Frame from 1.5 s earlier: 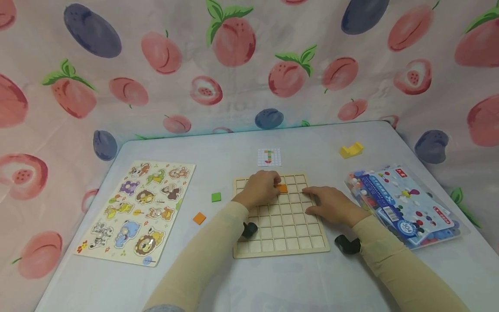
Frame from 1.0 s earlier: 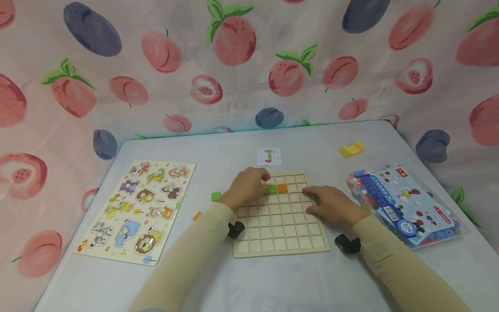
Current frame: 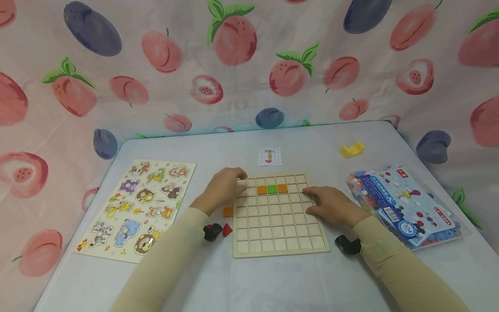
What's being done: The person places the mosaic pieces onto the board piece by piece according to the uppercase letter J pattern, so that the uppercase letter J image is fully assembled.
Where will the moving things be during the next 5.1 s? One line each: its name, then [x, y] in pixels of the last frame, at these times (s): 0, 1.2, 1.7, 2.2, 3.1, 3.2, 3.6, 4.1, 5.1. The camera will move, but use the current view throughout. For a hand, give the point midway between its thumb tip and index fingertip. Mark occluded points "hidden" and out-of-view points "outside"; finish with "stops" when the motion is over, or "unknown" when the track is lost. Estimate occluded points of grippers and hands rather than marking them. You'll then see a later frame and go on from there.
left hand: [248, 183] [226, 190] [224, 196] [222, 200] [224, 211] stops

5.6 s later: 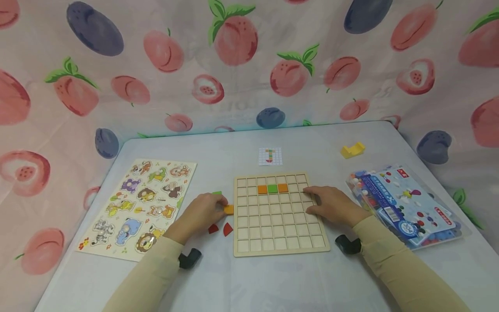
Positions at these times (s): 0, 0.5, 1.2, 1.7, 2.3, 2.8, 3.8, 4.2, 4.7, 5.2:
orange square tile: [228, 210] [236, 207] [246, 206] [254, 204] [259, 202] [265, 199] [269, 198] [271, 198] stops
left hand: [228, 210] [235, 206] [245, 205] [252, 203] [258, 201] [264, 198] [269, 197] stops

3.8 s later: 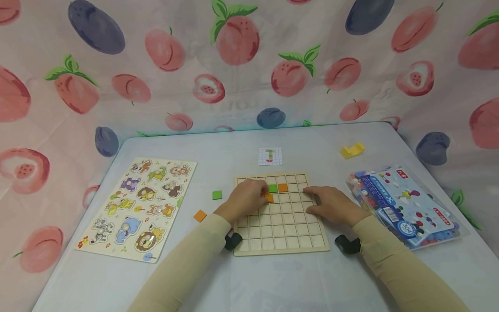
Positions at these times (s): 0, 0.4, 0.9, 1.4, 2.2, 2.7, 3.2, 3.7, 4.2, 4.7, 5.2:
left hand: [269, 196] [271, 197] [272, 197] [272, 197] [273, 197] [274, 197] [269, 196] [256, 195] [239, 196] [225, 197] [217, 198]

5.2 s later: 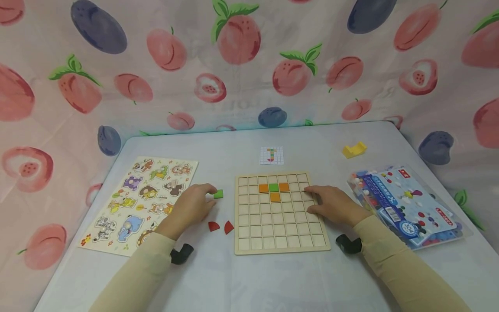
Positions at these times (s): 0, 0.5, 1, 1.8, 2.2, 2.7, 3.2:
green square tile: [218, 194] [218, 194] [219, 194] [220, 202] [221, 204] [222, 205] [229, 204]
left hand: [218, 198] [216, 197] [220, 197] [220, 202] [222, 204] [223, 205] [229, 204]

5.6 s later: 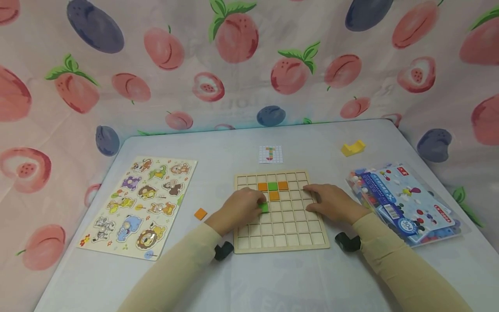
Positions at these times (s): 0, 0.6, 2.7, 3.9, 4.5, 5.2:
green square tile: [264, 208] [270, 207] [276, 205] stops
left hand: [265, 206] [271, 206] [277, 204] [275, 204] [275, 200] [272, 199]

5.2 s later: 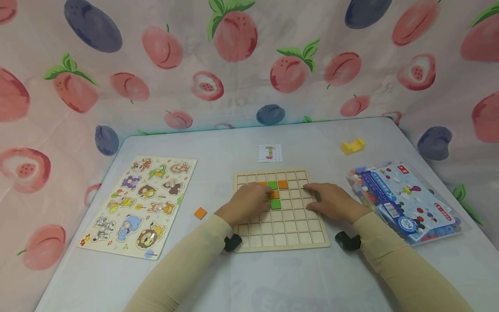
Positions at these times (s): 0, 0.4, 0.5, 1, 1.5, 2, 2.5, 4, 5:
left hand: [271, 198] [267, 196] [265, 195] [256, 196] [246, 196] [237, 198] [225, 199] [206, 207] [202, 211]

